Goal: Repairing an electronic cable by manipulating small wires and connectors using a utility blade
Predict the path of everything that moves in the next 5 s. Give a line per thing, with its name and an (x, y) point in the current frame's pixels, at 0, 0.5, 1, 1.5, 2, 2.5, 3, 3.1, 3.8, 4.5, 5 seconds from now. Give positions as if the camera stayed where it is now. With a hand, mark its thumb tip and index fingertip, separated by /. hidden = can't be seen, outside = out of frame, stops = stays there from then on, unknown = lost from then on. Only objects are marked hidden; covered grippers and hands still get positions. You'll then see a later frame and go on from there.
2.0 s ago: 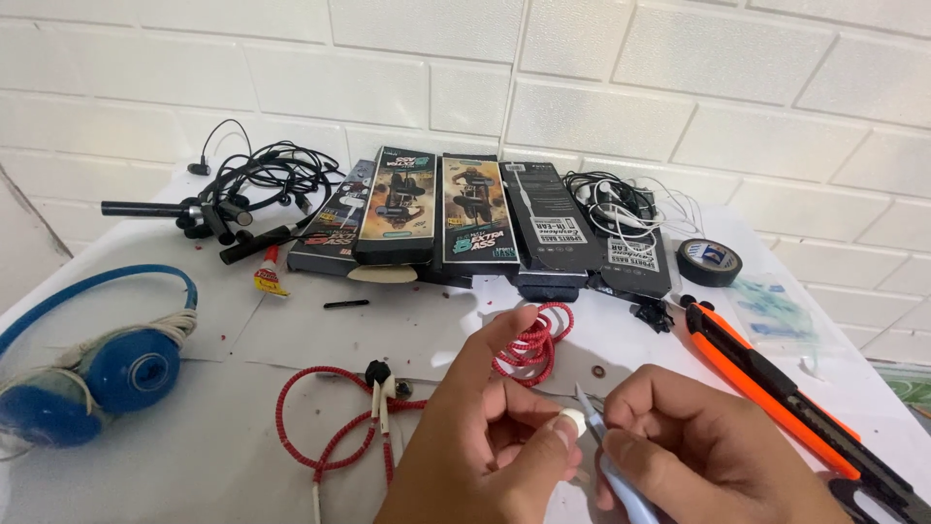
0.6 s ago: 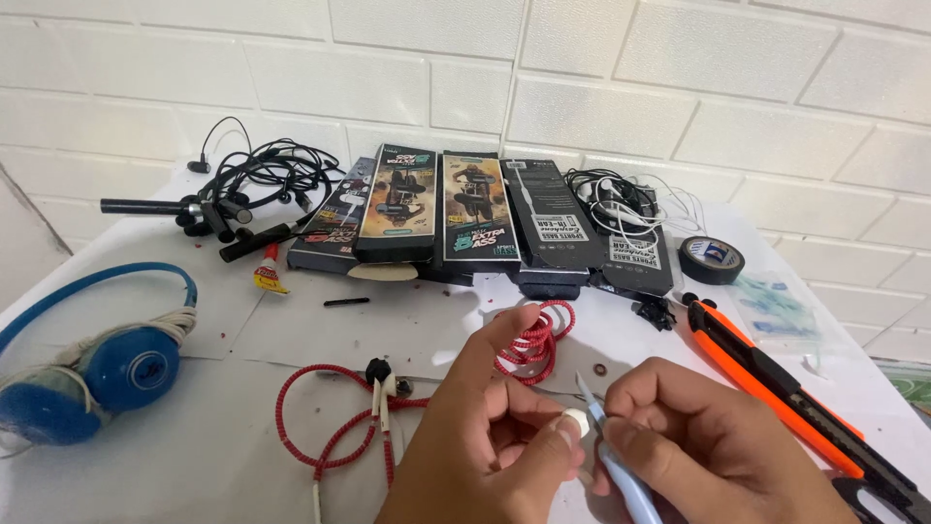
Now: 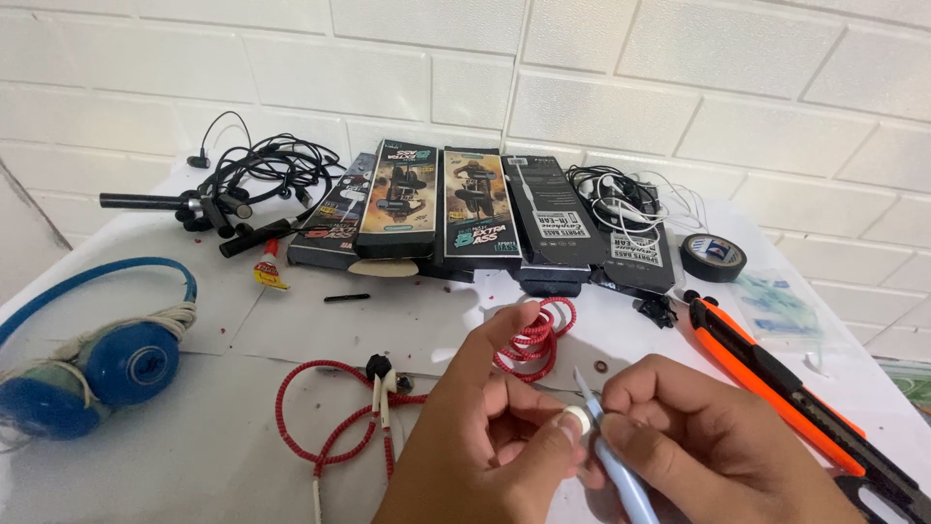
left hand: (570, 427)/(543, 310) (574, 417)/(554, 318) (574, 421)/(546, 323) (565, 419)/(550, 328) (567, 418)/(548, 324) (572, 420)/(554, 327) (576, 421)/(554, 329) (573, 420)/(545, 316) (570, 412)/(541, 313) (568, 423)/(557, 315) (575, 435)/(563, 311)
right hand: (605, 420)/(594, 443) (613, 422)/(608, 424) (608, 427)/(606, 434) (612, 422)/(610, 437) (606, 432)/(602, 449) (610, 420)/(608, 440) (609, 427)/(609, 453) (610, 426)/(611, 455) (609, 436)/(610, 449) (616, 419)/(601, 435) (610, 409)/(611, 431)

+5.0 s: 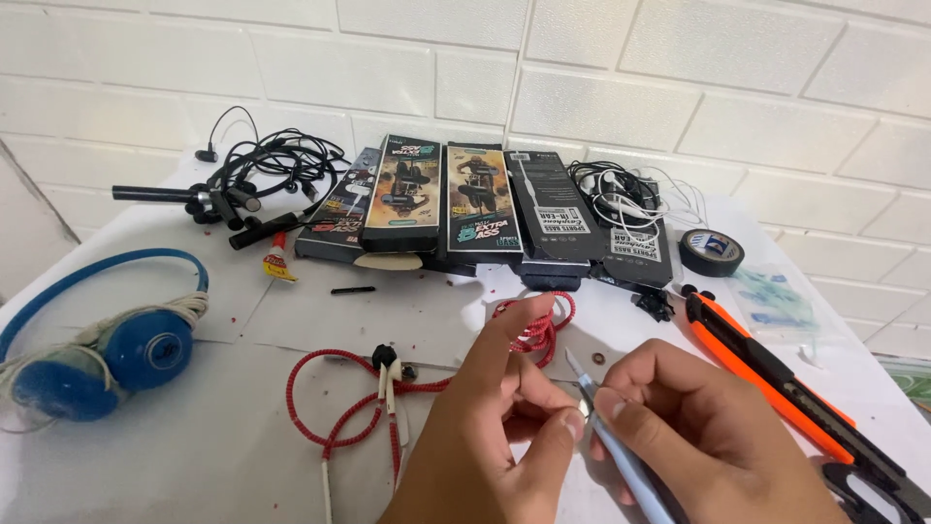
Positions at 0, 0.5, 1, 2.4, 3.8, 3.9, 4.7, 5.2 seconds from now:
light blue craft knife: (617, 448) (610, 468) (600, 469) (611, 480) (589, 490) (594, 477) (609, 468) (599, 479)
white earbud: (585, 409) (575, 414) (567, 406) (571, 406) (543, 400) (547, 399) (554, 420) (556, 412)
left hand: (565, 419)/(557, 302) (569, 421)/(544, 302) (559, 424)/(559, 307) (577, 412)/(562, 325) (528, 415)/(542, 335) (529, 413)/(542, 330) (542, 431)/(554, 311) (551, 437)/(548, 319)
right hand: (601, 396)/(602, 417) (587, 390)/(594, 423) (573, 407)/(600, 430) (593, 408)/(597, 436) (560, 411)/(570, 431) (570, 397)/(572, 428) (583, 410)/(563, 419) (573, 413)/(561, 436)

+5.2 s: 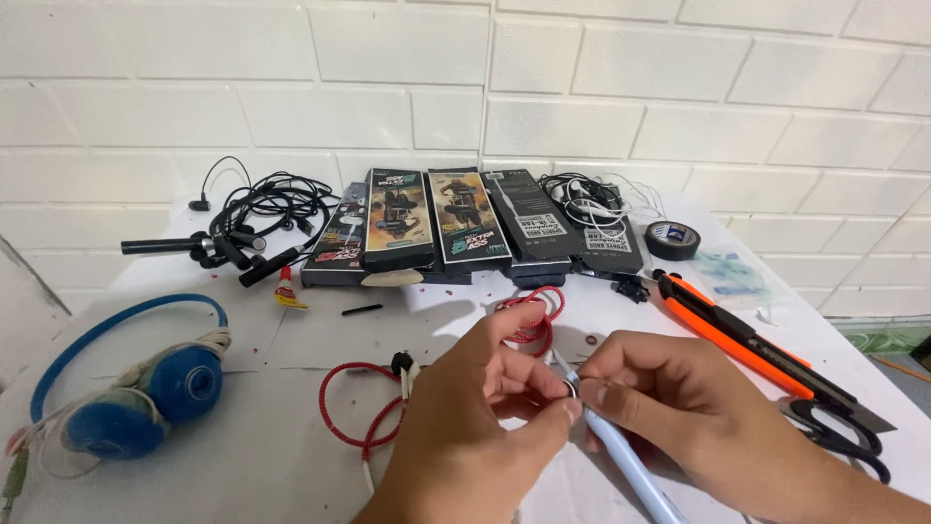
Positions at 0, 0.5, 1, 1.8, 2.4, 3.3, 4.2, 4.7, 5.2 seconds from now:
light blue craft knife: (615, 444) (620, 451) (601, 432) (603, 415) (603, 398) (590, 386) (597, 390) (601, 390) (610, 418)
white earbud: (570, 390) (559, 397) (556, 374) (555, 361) (554, 361) (553, 362) (551, 359) (556, 373) (561, 383)
left hand: (570, 410)/(550, 312) (570, 411)/(545, 343) (554, 367)/(556, 365) (555, 378)/(555, 353) (558, 377)/(556, 364) (555, 376)/(555, 361) (554, 369)/(553, 352) (554, 372)/(560, 356) (553, 385)/(535, 314)
right hand: (585, 390)/(576, 414) (576, 389)/(581, 418) (572, 370)/(564, 393) (581, 367)/(572, 386) (580, 361)/(578, 394) (583, 362)/(580, 390) (584, 358)/(579, 389) (591, 361)/(584, 389) (582, 369)/(584, 402)

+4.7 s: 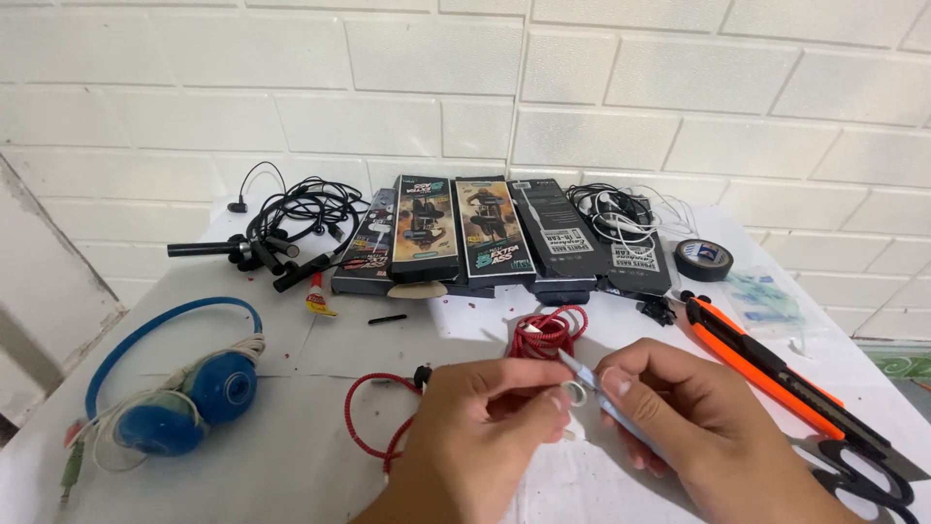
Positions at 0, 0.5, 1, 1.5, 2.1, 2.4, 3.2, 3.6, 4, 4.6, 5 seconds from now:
light blue craft knife: (617, 412) (625, 440) (617, 438) (618, 436) (616, 450) (614, 454) (620, 442) (620, 446) (634, 436) (630, 440) (618, 445)
left hand: (571, 393)/(577, 376) (568, 406)/(555, 332) (570, 396)/(578, 381) (570, 394)/(578, 381) (568, 391)/(578, 384) (563, 391)/(574, 386) (567, 399)/(577, 390) (573, 398)/(580, 397) (573, 396)/(578, 402) (565, 398)/(575, 387) (570, 394)/(580, 393)
right hand: (608, 382)/(600, 409) (599, 390)/(599, 422) (597, 390)/(594, 412) (602, 389)/(597, 407) (595, 411)/(589, 426) (596, 408)/(593, 425) (601, 400)/(600, 416) (598, 410)/(598, 419) (612, 390)/(611, 403) (608, 387)/(608, 411) (596, 407)/(593, 422)

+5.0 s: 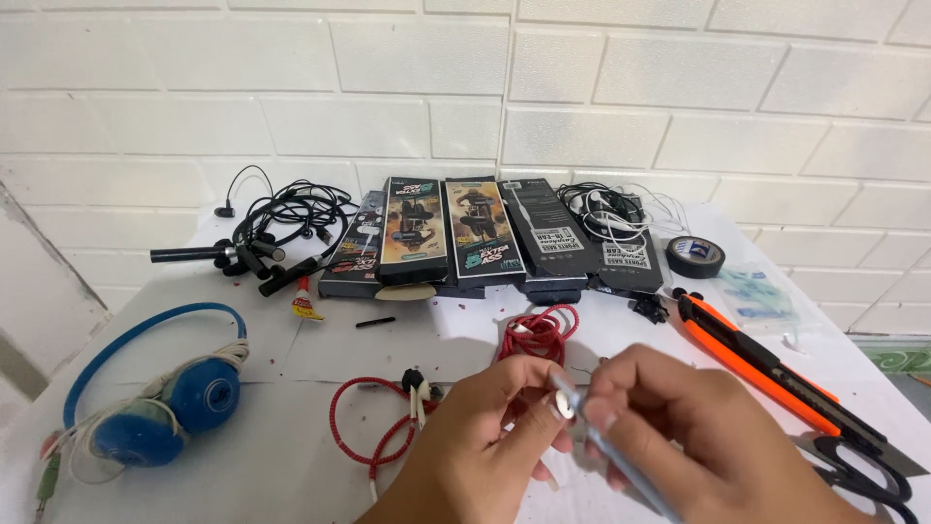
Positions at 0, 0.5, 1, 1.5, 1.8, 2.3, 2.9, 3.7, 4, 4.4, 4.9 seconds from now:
light blue craft knife: (614, 451) (608, 456) (621, 446) (627, 438) (616, 456) (619, 444) (641, 433) (610, 423) (613, 413) stops
white earbud: (563, 403) (565, 404) (567, 401) (556, 403) (571, 430) (574, 405) (572, 382) (580, 404) (579, 397) stops
left hand: (564, 400)/(575, 398) (556, 405)/(571, 395) (561, 404)/(569, 409) (554, 405)/(547, 421) (568, 430)/(544, 416) (584, 435)/(575, 421) (578, 402)/(572, 398) (584, 421)/(577, 424) (584, 422)/(587, 409) (583, 418)/(588, 395) (580, 414)/(590, 397)
right hand: (591, 413)/(588, 429) (587, 420)/(584, 431) (595, 409)/(603, 424) (598, 407)/(603, 419) (591, 427)/(601, 437) (593, 404)/(597, 420) (615, 381)/(614, 396) (608, 407)/(609, 421) (611, 399)/(614, 416) (607, 399)/(609, 414) (606, 392)/(610, 409)

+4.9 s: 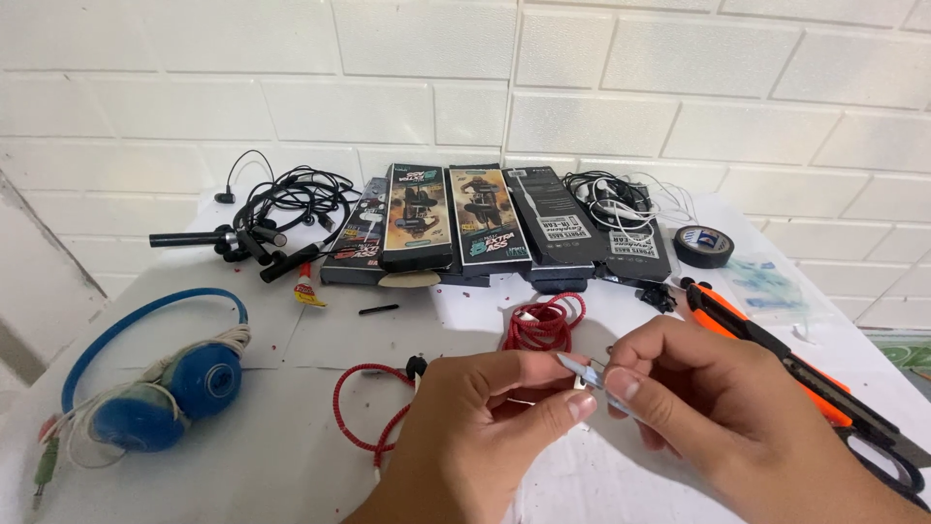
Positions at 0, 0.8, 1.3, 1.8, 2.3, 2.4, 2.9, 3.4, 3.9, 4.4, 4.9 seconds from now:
light blue craft knife: (615, 397) (623, 422) (621, 428) (618, 427) (608, 407) (602, 405) (612, 406) (582, 382) (562, 359) (555, 374) (554, 368)
white earbud: (580, 381) (578, 380) (578, 380) (573, 376) (575, 367) (574, 368) (582, 373) (560, 350) (548, 337) (538, 370) (538, 375)
left hand: (587, 402)/(597, 386) (588, 394)/(593, 384) (586, 401)/(577, 373) (582, 391)/(574, 373) (583, 383)/(578, 362) (580, 383)/(580, 364) (596, 391)/(590, 367) (564, 366)/(566, 342) (546, 348)/(557, 331) (538, 377)/(530, 328) (534, 388)/(523, 330)
right hand: (613, 381)/(616, 398) (596, 369)/(599, 403) (595, 364)/(602, 409) (592, 373)/(602, 407) (599, 371)/(611, 411) (592, 366)/(600, 403) (599, 360)/(608, 398) (577, 342)/(573, 385) (563, 347)/(567, 393) (561, 370)/(572, 426) (567, 375)/(569, 391)

